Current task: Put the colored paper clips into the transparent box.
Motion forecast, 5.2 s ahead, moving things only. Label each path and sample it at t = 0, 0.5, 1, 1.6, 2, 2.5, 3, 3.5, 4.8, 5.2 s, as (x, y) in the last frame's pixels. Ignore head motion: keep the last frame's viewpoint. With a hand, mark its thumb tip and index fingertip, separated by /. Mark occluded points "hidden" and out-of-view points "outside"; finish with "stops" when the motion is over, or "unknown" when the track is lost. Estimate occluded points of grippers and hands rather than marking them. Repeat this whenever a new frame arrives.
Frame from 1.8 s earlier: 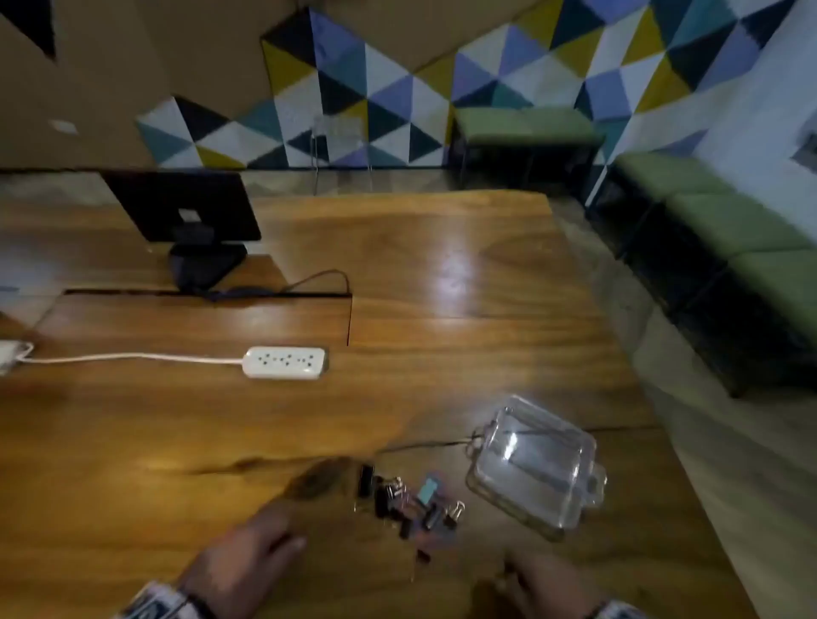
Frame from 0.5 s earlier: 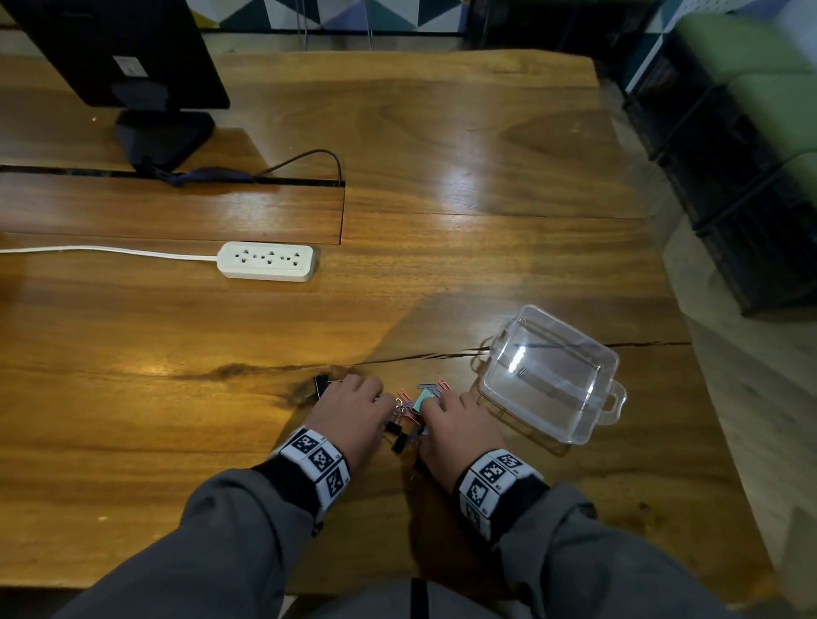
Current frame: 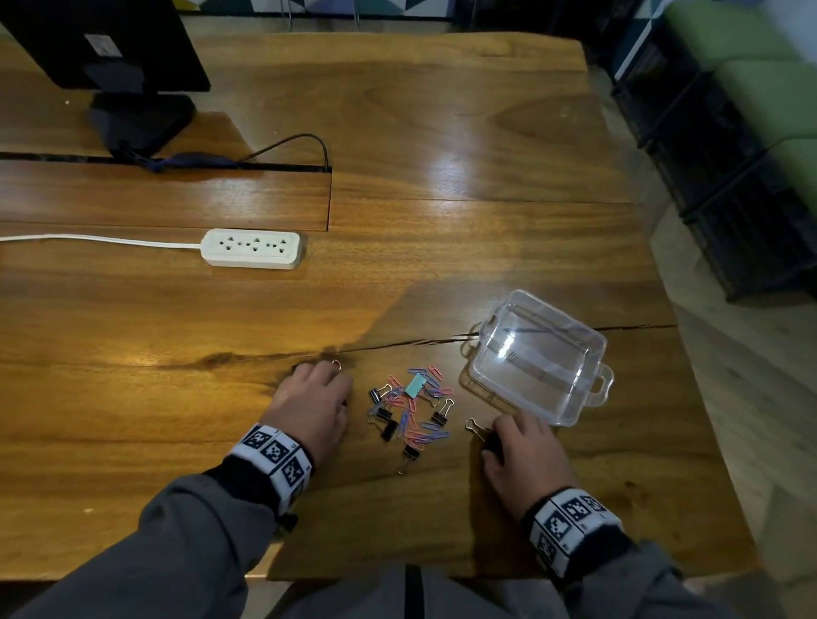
medium black binder clip: (492, 442) hidden hidden hidden hidden hidden (513, 442) stops
teal binder clip: (415, 385) (415, 385) (415, 385) (415, 385) (415, 385) (415, 385) (415, 385) (415, 385) (360, 356) (355, 354)
small black binder clip: (383, 415) (384, 415) hidden hidden hidden hidden hidden hidden (358, 415) hidden
bunch of colored paper clips: (415, 411) (415, 411) (415, 411) (415, 411) (415, 411) (494, 386) (534, 374) (517, 369) stops
left hand: (342, 405)/(349, 384) (380, 457)/(395, 425) (426, 432)/(417, 411) (405, 434)/(416, 415) (390, 428)/(392, 425) (448, 368)/(449, 361) (446, 348)/(448, 351) (381, 403)/(370, 384) (370, 357)/(367, 339) (392, 395)/(402, 371)
right hand: (481, 456)/(488, 434) (444, 453)/(441, 441) (445, 435)/(436, 429) (442, 428)/(436, 429) (425, 426)/(424, 398) (481, 385)/(488, 385) (528, 382)/(528, 384) (431, 391)/(444, 383) (431, 387)/(431, 368) (436, 382)/(433, 378)

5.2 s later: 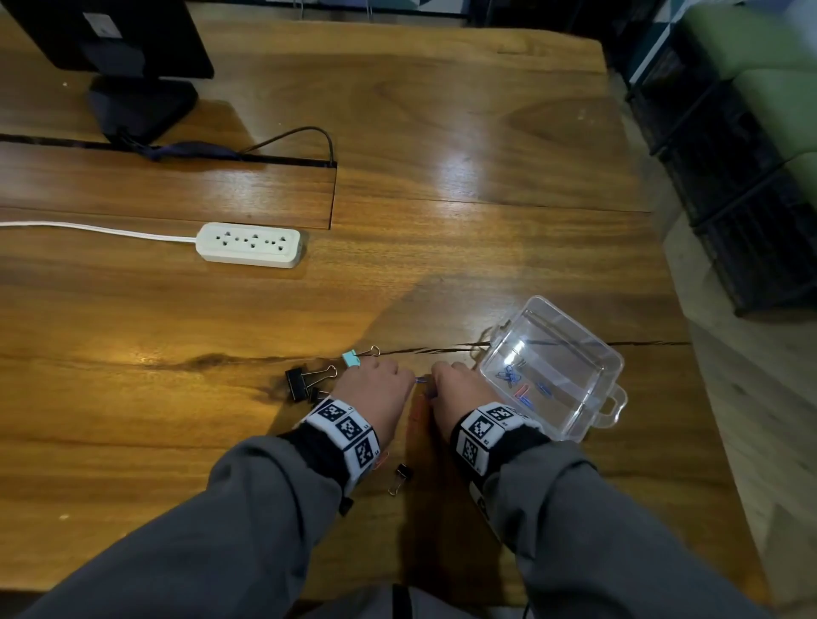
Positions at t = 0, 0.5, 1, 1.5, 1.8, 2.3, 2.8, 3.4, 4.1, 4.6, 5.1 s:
left hand: (391, 405)/(402, 380) (389, 405)/(401, 394) (512, 367)/(522, 365) (367, 396)/(369, 402) (376, 414)/(372, 413) (368, 419)/(365, 400) (380, 420)/(386, 402) (378, 466)/(386, 441) (502, 377)/(499, 376) (425, 351)/(423, 355) (405, 377)/(395, 369)
right hand: (437, 394)/(434, 389) (430, 402)/(428, 392) (544, 388)/(552, 389) (470, 412)/(463, 402) (474, 411)/(460, 389) (453, 405)/(446, 405) (426, 409)/(420, 402) (417, 420)/(413, 407) (543, 384)/(551, 387) (499, 401)/(495, 404) (396, 428)/(421, 421)

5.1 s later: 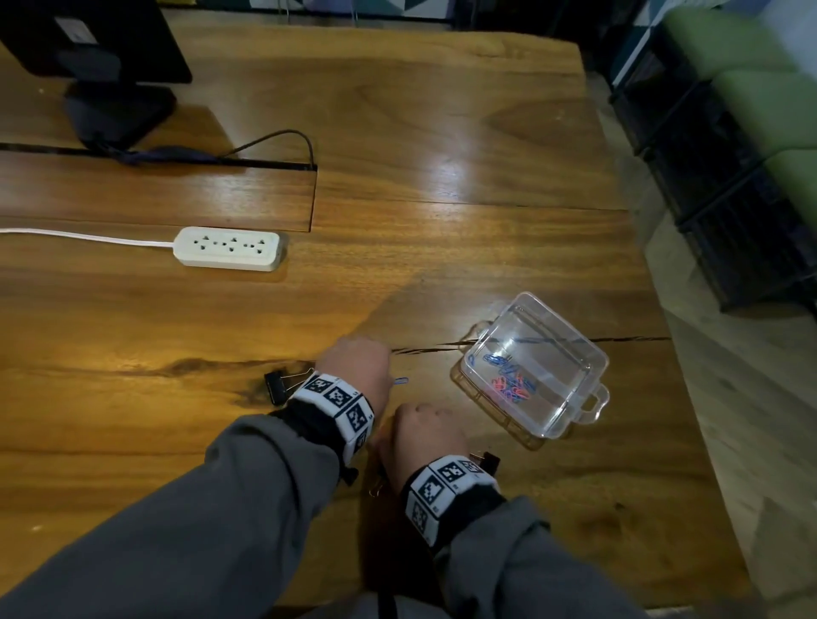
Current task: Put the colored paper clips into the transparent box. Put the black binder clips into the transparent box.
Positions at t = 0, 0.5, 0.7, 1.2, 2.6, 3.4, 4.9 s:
small black binder clip: (448, 454) (448, 454) (448, 454) (448, 454) (448, 454) (447, 437) hidden
left hand: (386, 377)/(375, 370) (365, 394)/(376, 392) (363, 396)/(369, 386) (370, 399)/(371, 402) (405, 494)/(401, 454) (351, 445)/(357, 418) (506, 329)/(520, 335)
right hand: (377, 429)/(402, 421) (388, 439)/(389, 423) (393, 443)/(391, 425) (406, 377)/(399, 371) (467, 476)/(470, 441) (422, 441)/(454, 426) (533, 358)/(542, 349)

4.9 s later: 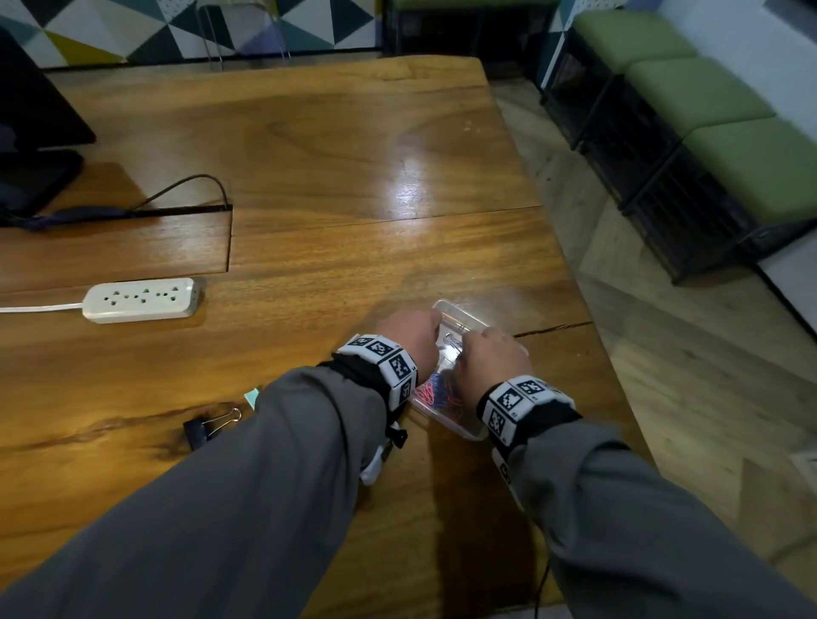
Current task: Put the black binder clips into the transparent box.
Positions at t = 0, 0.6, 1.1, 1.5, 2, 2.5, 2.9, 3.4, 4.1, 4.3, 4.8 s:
large black binder clip: (197, 433) (197, 433) (197, 433) (197, 433) (196, 434) (207, 432) (178, 422) (313, 345) (411, 366) (403, 370) (403, 370)
medium black binder clip: hidden hidden (235, 460) (228, 459) (228, 459) (228, 459) (225, 463) hidden hidden hidden (443, 384)
left hand: (420, 340)/(430, 344) (327, 368)/(334, 360) (248, 495)/(235, 465) (248, 516)/(260, 482) (193, 462)/(182, 450) (217, 447)/(196, 419) (199, 423)/(166, 419) (325, 364)/(298, 344) (397, 359)/(395, 334) (286, 361)/(280, 346) (226, 434)/(229, 415)
right hand: (455, 363)/(464, 353) (416, 403)/(418, 399) (256, 472)/(256, 453) (267, 448)/(248, 425) (271, 451)/(259, 422) (296, 478)/(281, 444) (235, 475)/(223, 444) (253, 478)/(249, 460) (434, 376)/(435, 359) (414, 376)/(413, 354) (253, 418)/(234, 391)

